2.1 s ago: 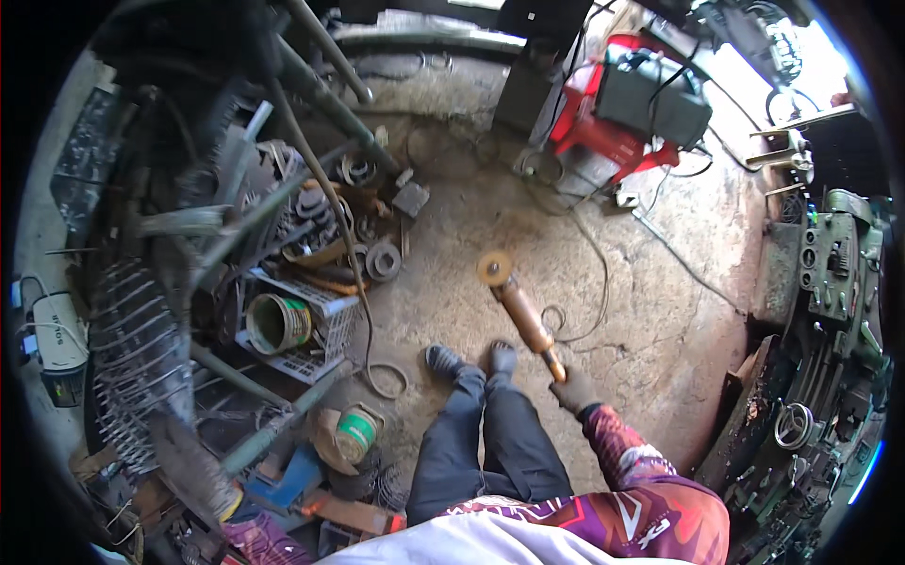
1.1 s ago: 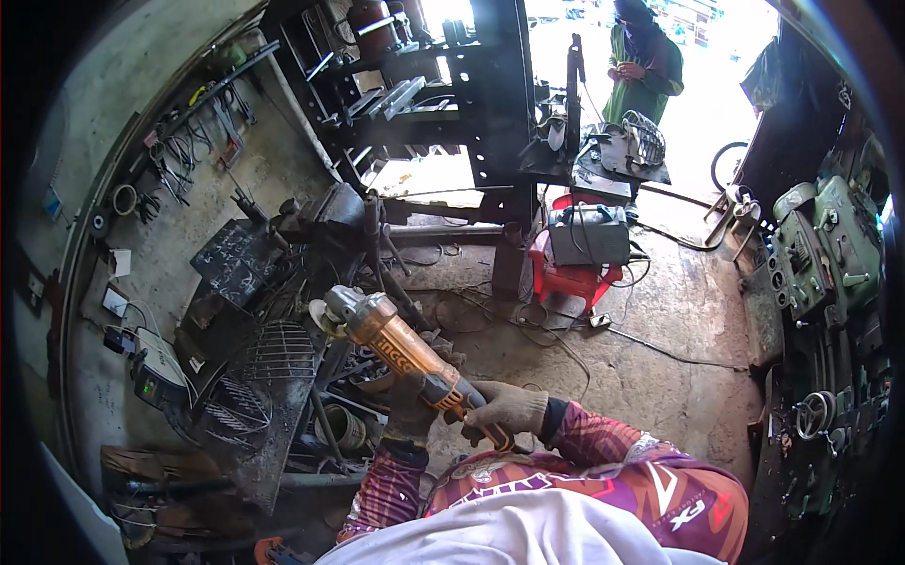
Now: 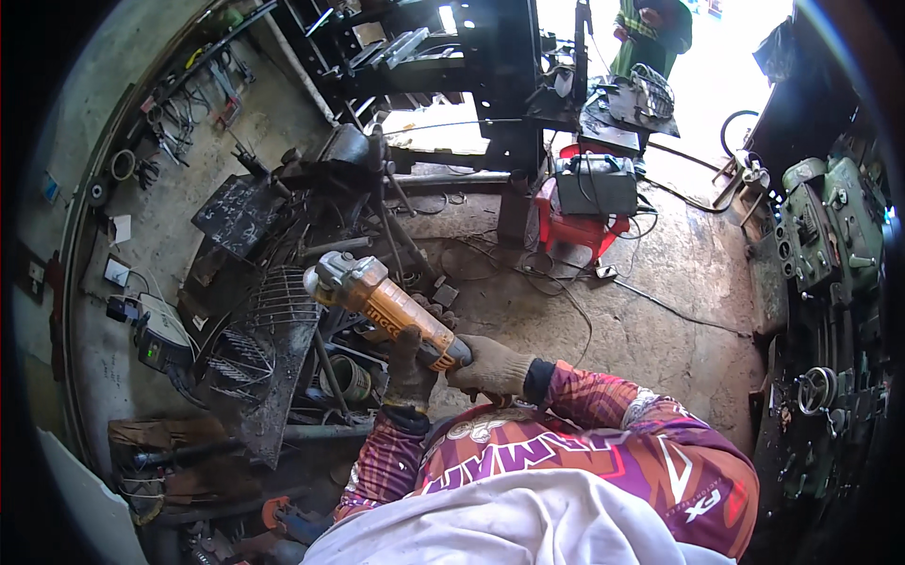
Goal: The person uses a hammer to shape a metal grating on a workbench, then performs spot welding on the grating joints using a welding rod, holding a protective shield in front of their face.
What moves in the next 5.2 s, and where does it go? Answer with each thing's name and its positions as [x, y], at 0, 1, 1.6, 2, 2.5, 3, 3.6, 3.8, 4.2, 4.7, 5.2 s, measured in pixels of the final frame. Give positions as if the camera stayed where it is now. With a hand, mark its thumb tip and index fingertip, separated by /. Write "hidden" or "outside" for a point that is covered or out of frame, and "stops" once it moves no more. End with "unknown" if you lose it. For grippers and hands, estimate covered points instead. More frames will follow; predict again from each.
orange angle grinder: [389, 311] [292, 314] [233, 339] [277, 359] [341, 324] [351, 343] [335, 352] [357, 351] [370, 337] [354, 359] [354, 366]
left hand: [408, 332]/[417, 307] [272, 320]/[284, 296] [212, 339]/[220, 313] [274, 360]/[272, 334] [369, 338]/[356, 310] [382, 357]/[361, 343] [370, 360]/[341, 346] [395, 355]/[357, 347] [410, 343]/[369, 346] [394, 352]/[358, 362] [384, 359]/[356, 366]
right hand: [453, 383]/[444, 361] [397, 402]/[398, 360] [641, 382]/[647, 382] [633, 349]/[638, 348] [657, 374]/[666, 373] [627, 355]/[635, 353] [577, 309]/[582, 303] [568, 307]/[571, 301] [545, 288]/[547, 282] [513, 280]/[514, 274] [514, 282]/[516, 276]

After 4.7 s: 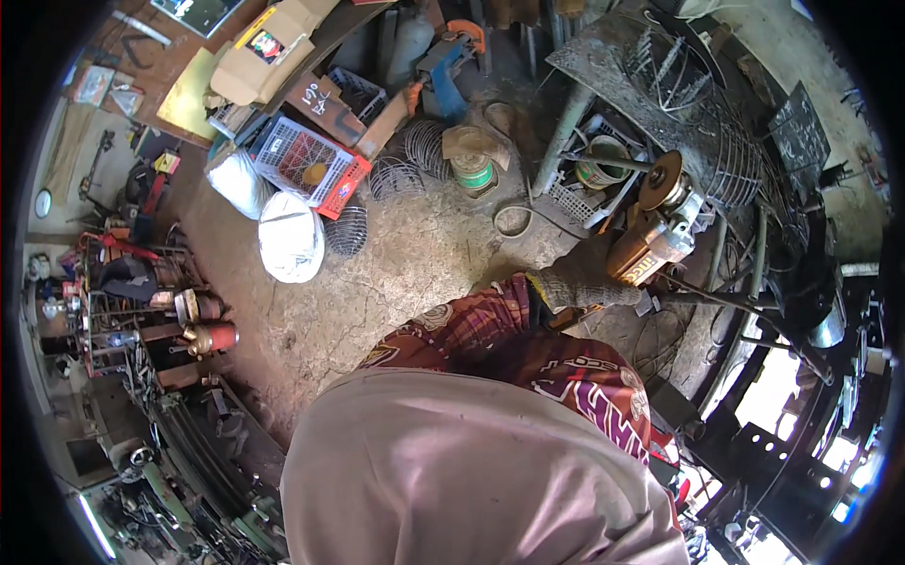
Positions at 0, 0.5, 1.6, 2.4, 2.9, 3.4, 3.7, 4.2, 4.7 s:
orange angle grinder: [643, 243] [635, 237] [663, 254] [676, 307] [676, 297] [701, 304] [710, 303] [768, 290] [783, 242]
left hand: [633, 303]/[636, 241] [629, 282]/[633, 236] [644, 294]/[661, 261] [639, 333]/[666, 306] [648, 326]/[671, 300] [693, 356]/[706, 322] [706, 353]/[710, 321] [720, 234]/[737, 210] [677, 144]/[682, 132]
right hand: [621, 396]/[625, 397] [619, 395]/[622, 397] [575, 409]/[572, 411] [539, 411]/[536, 413] [584, 392]/[589, 394] [605, 343]/[632, 340] [628, 360]/[659, 368] [687, 325]/[696, 323] [732, 275]/[728, 277]

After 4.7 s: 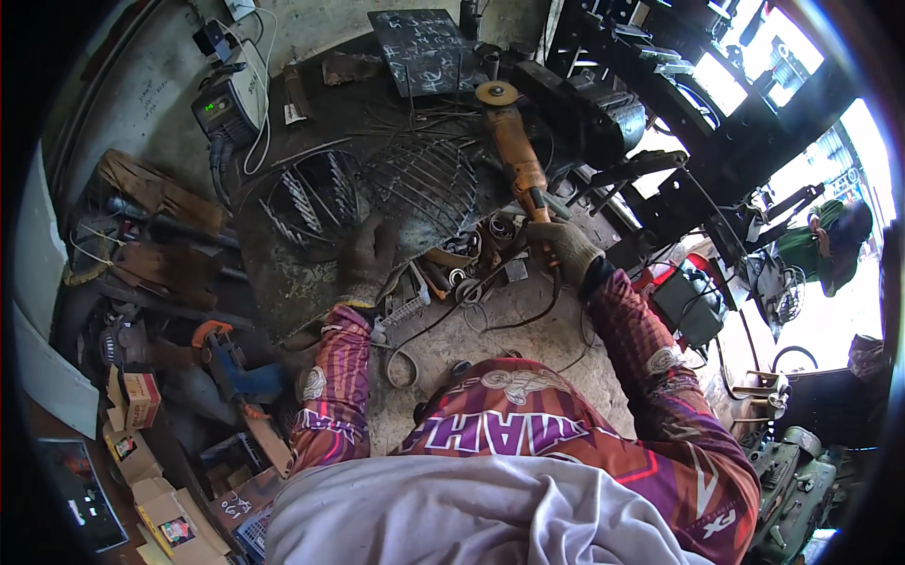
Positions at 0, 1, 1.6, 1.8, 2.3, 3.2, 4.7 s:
orange angle grinder: [516, 153] [557, 184] [554, 190] [533, 176] [517, 144] [503, 126] [501, 127]
right hand: [529, 227]/[529, 229] [552, 280]/[549, 272] [544, 277]/[545, 280] [534, 269]/[535, 264] [525, 219]/[523, 218] [513, 169]/[514, 176] [531, 172]/[533, 179]

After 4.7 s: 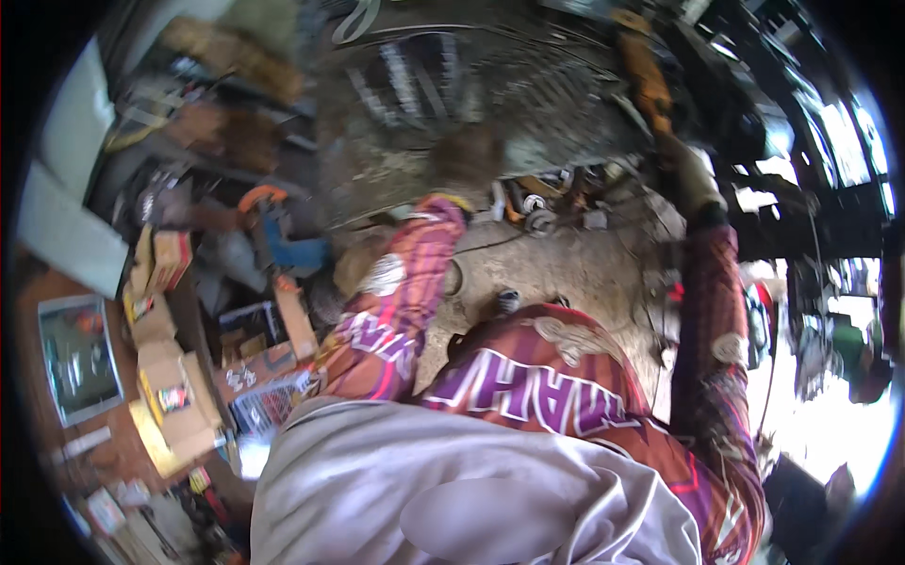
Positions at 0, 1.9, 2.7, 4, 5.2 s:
orange angle grinder: [645, 78] [187, 422] [177, 327] stops
left hand: [503, 137]/[493, 136] [218, 368]/[218, 363] [205, 315]/[202, 324] [193, 321]/[187, 331] [196, 328]/[193, 340]
right hand: [662, 137]/[660, 144] [510, 289]/[504, 274] [532, 349]/[534, 345] [519, 353]/[530, 348] [513, 359]/[522, 352]

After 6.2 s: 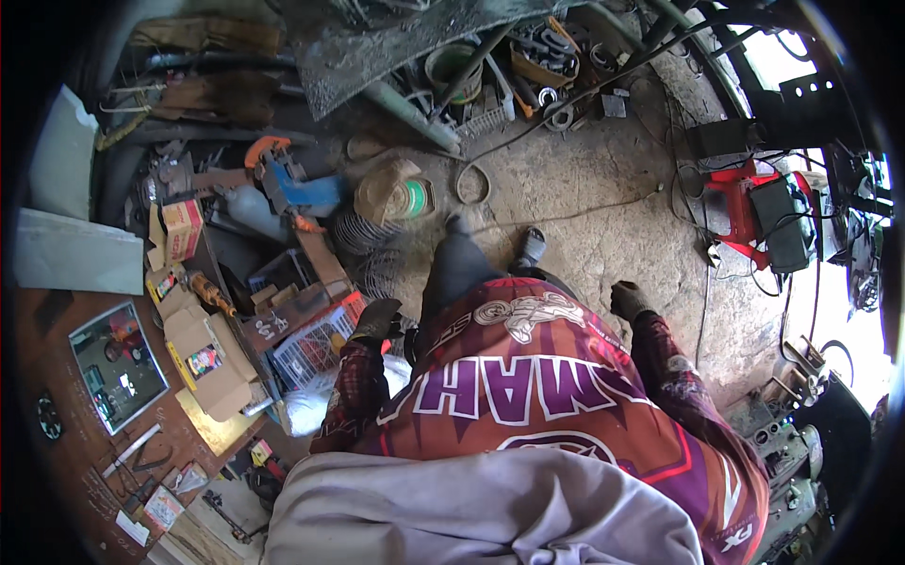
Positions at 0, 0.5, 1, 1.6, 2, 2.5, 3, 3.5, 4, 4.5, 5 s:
welding electrode holder with rod: hidden [764, 8] [764, 8] [764, 8] [778, 23] [779, 21] [822, 96] [737, 239] [657, 227] [634, 201] [595, 193]
left hand: [404, 310]/[402, 303] [509, 216]/[504, 202] [507, 176]/[511, 164] [499, 41]/[505, 34] [491, 20]/[493, 11] [490, 21]/[488, 13] [480, 8]/[474, 4] outside outside outside outside
right hand: [611, 283]/[616, 290] [537, 202]/[538, 185] [479, 150]/[487, 146] [651, 43]/[652, 45] [724, 13]/[732, 29] [741, 6]/[753, 29] [791, 108]/[800, 114] [690, 246]/[705, 245] [615, 251]/[641, 241] [590, 226]/[611, 213] [553, 216]/[570, 210]

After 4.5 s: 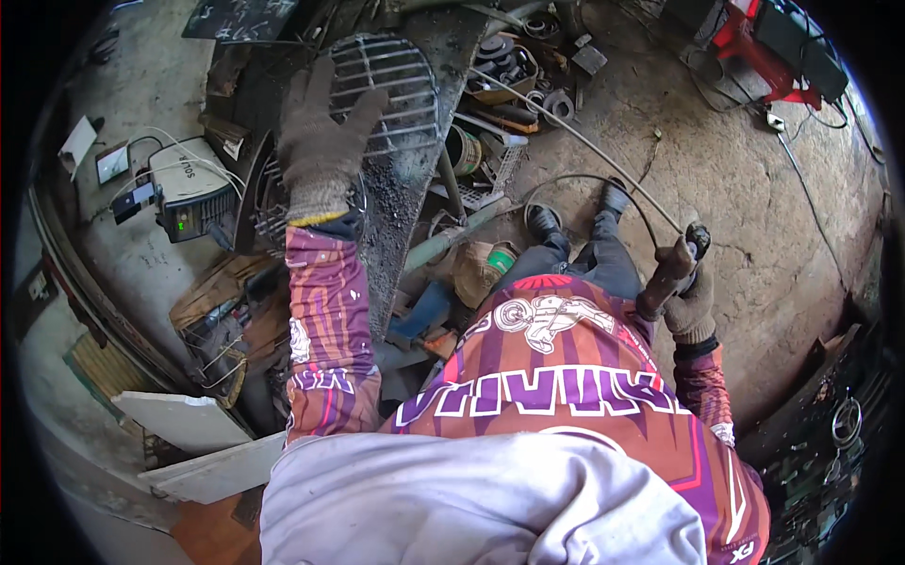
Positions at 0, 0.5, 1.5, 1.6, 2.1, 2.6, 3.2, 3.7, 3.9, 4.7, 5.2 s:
welding electrode holder with rod: [674, 271] [635, 281] [633, 269] [632, 269] [629, 267] [627, 267] [627, 272] [649, 285] [682, 306] hidden hidden
left hand: [388, 100]/[337, 63] [376, 65]/[322, 44] unknown
right hand: [653, 278]/[668, 248] [616, 289]/[628, 266] [611, 285]/[628, 254] [611, 284]/[628, 254] [612, 283]/[625, 250] [610, 280]/[623, 256] [613, 282]/[628, 254] [625, 282]/[639, 250] [645, 285]/[663, 255] unknown

